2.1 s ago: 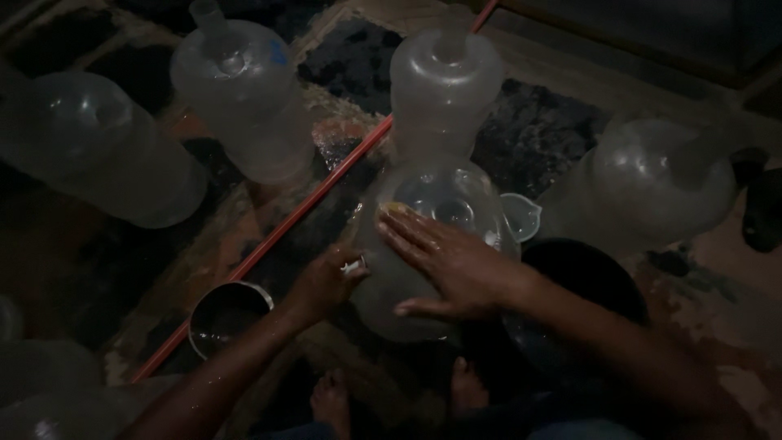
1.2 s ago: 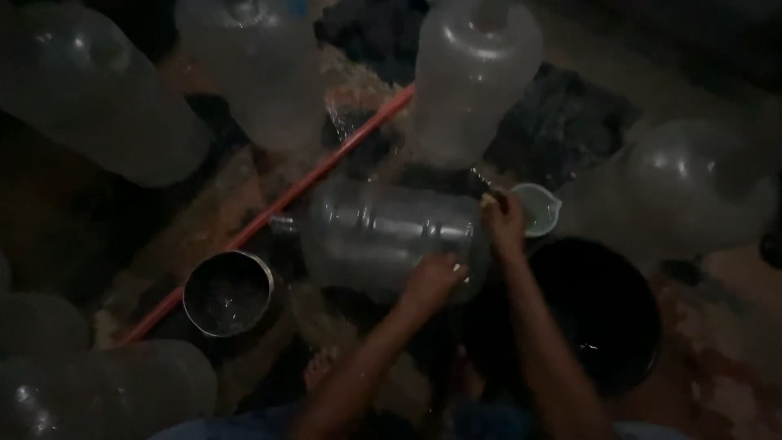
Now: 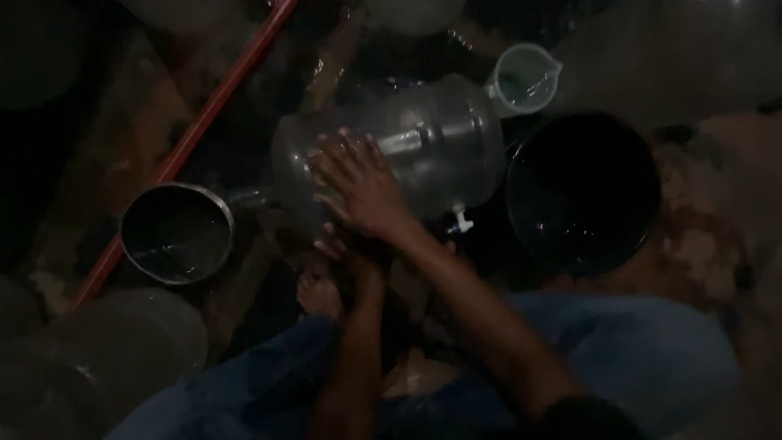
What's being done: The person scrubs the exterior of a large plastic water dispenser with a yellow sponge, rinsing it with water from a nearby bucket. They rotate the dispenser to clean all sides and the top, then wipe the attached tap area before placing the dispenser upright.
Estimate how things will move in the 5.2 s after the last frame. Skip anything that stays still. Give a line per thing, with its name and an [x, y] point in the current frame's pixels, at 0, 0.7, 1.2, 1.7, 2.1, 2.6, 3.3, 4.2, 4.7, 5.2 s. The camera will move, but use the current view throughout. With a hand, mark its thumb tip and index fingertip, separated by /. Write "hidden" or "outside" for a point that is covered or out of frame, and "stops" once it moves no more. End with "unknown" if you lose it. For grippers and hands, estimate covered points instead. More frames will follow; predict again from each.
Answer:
large clear plastic water dispenser with tap: [385, 153] [404, 162] [400, 150] [394, 161] [398, 140] [409, 151] [404, 145] [420, 148] [401, 124] [420, 146]
yellow sponge: hidden [566, 113] [549, 131] [449, 101] hidden hidden [454, 92] [489, 88] [474, 78] [432, 91]
left hand: [388, 225]/[355, 210] [398, 159]/[366, 135] [390, 154]/[357, 130] [364, 156]/[342, 130] [386, 189]/[362, 169] [357, 148]/[343, 119] [356, 149]/[339, 124] [348, 141]/[315, 122] [304, 114]/[271, 103] [354, 128]/[322, 99]
right hand: [324, 200]/[319, 157] [570, 117]/[557, 113] [545, 118]/[539, 116] [435, 114]/[448, 87] [383, 138]/[389, 93] [368, 162]/[365, 143] [446, 101]/[455, 95] [488, 82]/[489, 90] [457, 95]/[482, 68] [466, 96]/[474, 104]

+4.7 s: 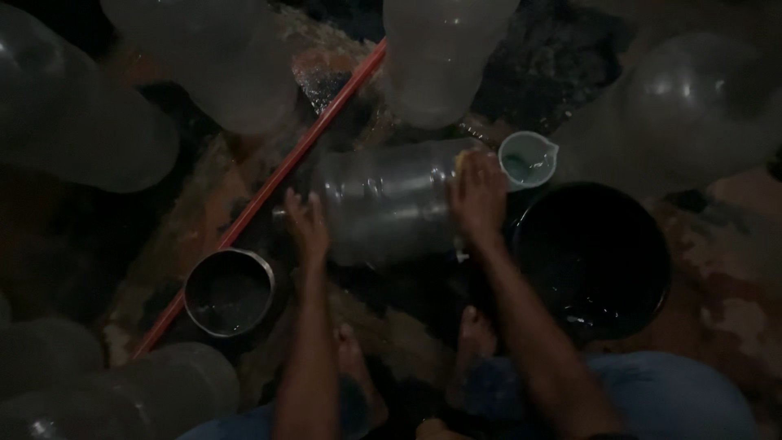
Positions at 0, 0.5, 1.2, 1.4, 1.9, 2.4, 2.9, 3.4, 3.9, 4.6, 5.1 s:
large clear plastic water dispenser with tap: [403, 203] [421, 221] [427, 204] [423, 208] [407, 213] [396, 208] [408, 209] [395, 203] [396, 206] [390, 195] [384, 201]
yellow sponge: [463, 161] [428, 174] [379, 192] [482, 166] [480, 181] hidden hidden hidden hidden [375, 191] [417, 188]
left hand: [320, 200]/[294, 192] [362, 208]/[335, 187] [361, 189]/[337, 175] [361, 187]/[336, 175] [463, 217]/[455, 188] [437, 212]/[429, 187] [438, 224]/[435, 193] [427, 216]/[417, 182] [435, 202]/[431, 180] [403, 218]/[381, 196] [434, 219]/[427, 194]
right hand: [450, 176]/[469, 153] [461, 176]/[470, 181] [371, 233]/[372, 207] [467, 185]/[472, 174] [476, 179]/[482, 167] [456, 151]/[460, 150] [475, 151]/[477, 158] [588, 234]/[573, 236] [445, 162]/[444, 149] [458, 159]/[467, 146] [452, 166]/[455, 155]

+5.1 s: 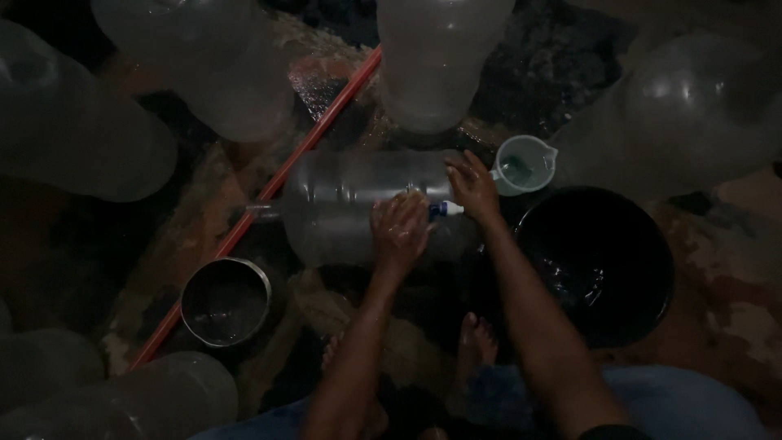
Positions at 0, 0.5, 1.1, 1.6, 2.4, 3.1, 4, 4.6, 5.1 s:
large clear plastic water dispenser with tap: [381, 208] [382, 205] [386, 206] [381, 212] [380, 193] [386, 200] [399, 211] stops
yellow sponge: [413, 196] [419, 202] [402, 199] [454, 208] [464, 194] hidden [322, 237] [316, 237] [312, 256]
left hand: [431, 227]/[424, 202] [430, 224]/[428, 206] [406, 217]/[412, 197] [452, 214]/[449, 208] [459, 200]/[458, 174] [366, 176]/[367, 164] [343, 241]/[320, 232] [327, 242]/[312, 231] [331, 255]/[313, 248]
right hand: [449, 172]/[453, 160] [452, 169]/[469, 148] [454, 168]/[456, 157] [450, 168]/[449, 159] [458, 163]/[456, 153] [452, 166]/[450, 157] [461, 163]/[473, 148] [461, 170]/[475, 154] [466, 164]/[477, 149]

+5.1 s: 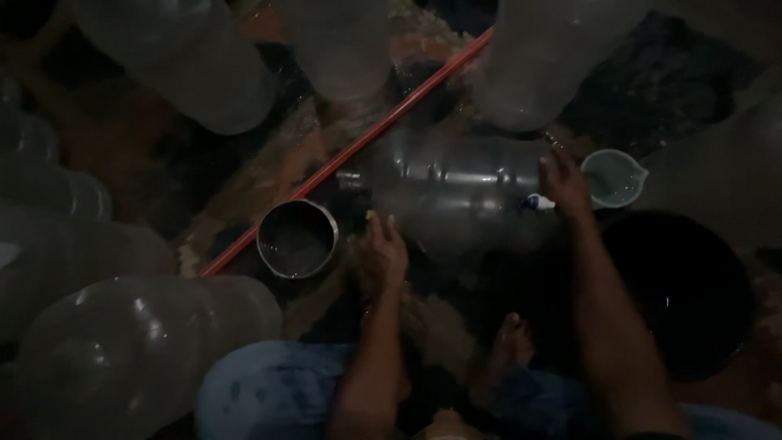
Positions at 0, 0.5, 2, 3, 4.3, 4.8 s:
large clear plastic water dispenser with tap: [462, 193] [455, 182] [436, 134] [439, 183] [445, 199] [448, 194]
yellow sponge: [371, 219] [381, 175] [411, 148] [465, 158] hidden [524, 142]
left hand: [390, 222]/[373, 212] [390, 191]/[384, 171] [420, 163]/[414, 157] [431, 234]/[364, 223] [385, 202]/[360, 187] [378, 202]/[369, 186]
right hand: [542, 161]/[554, 148] [527, 218]/[557, 200] [487, 196]/[501, 182] [456, 171]/[464, 140] [539, 181]/[532, 175] [498, 153]/[501, 146]

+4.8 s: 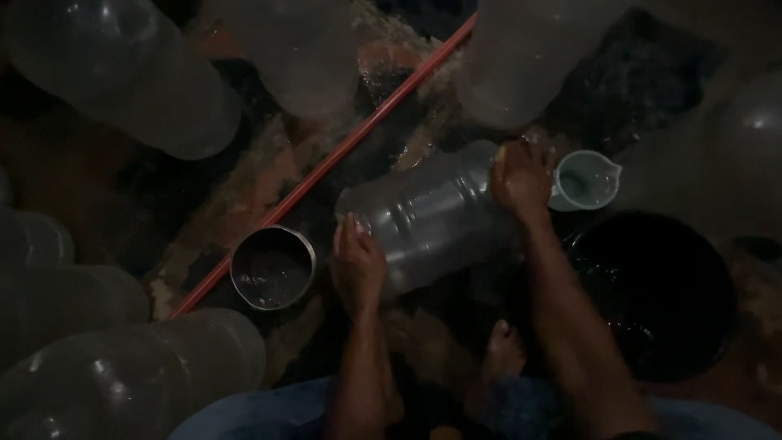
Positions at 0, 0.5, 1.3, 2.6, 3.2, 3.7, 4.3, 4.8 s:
large clear plastic water dispenser with tap: [430, 216] [427, 225] [428, 225] [491, 209] [503, 212] [508, 225] [465, 201] [495, 205]
yellow sponge: [502, 158] [462, 160] [518, 180] hidden [532, 193] [551, 178] hidden hidden
left hand: [359, 232]/[348, 215] [347, 232]/[345, 221] [350, 232]/[342, 222] [527, 180]/[494, 130] [532, 196]/[507, 149] [518, 204]/[508, 158] [475, 194]/[461, 146] [515, 186]/[492, 148]
right hand: [477, 170]/[479, 162] [453, 169]/[455, 163] [515, 189]/[513, 188] [473, 252]/[505, 204] [515, 231]/[533, 190] [545, 193]/[550, 167] [590, 267]/[588, 262] [461, 254]/[492, 215]

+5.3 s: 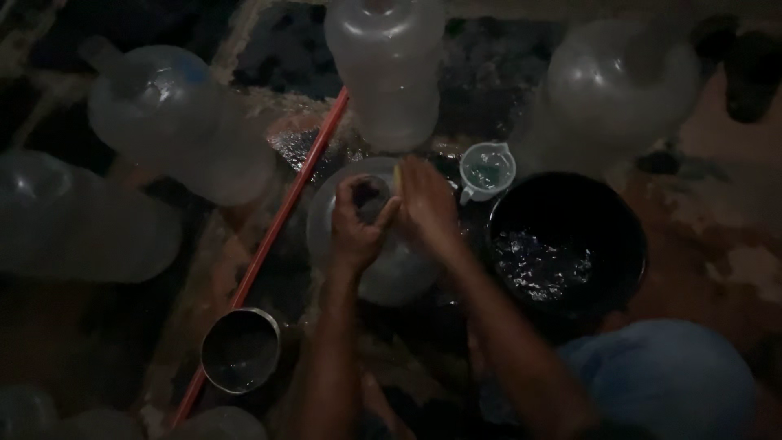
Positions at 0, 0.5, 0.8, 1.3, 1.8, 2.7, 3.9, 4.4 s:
large clear plastic water dispenser with tap: [381, 230] [370, 228] [366, 235] [375, 241] [375, 223] [365, 211] [372, 225] [370, 230]
yellow sponge: [398, 178] [413, 174] [404, 244] [393, 249] [404, 210] [417, 160] [418, 214] [398, 184]
left hand: [399, 198]/[367, 174] [366, 221]/[347, 199] [325, 227]/[294, 207] [358, 233]/[330, 210] [385, 189]/[358, 165] [366, 188]/[348, 159] [359, 209]/[340, 178] [364, 209]/[346, 185]
right hand: [398, 187]/[403, 170] [419, 182]/[412, 165] [400, 251]/[405, 217] [373, 270]/[390, 223] [398, 202]/[400, 178] [417, 172]/[418, 157] [422, 221]/[417, 212] [397, 191]/[396, 192]

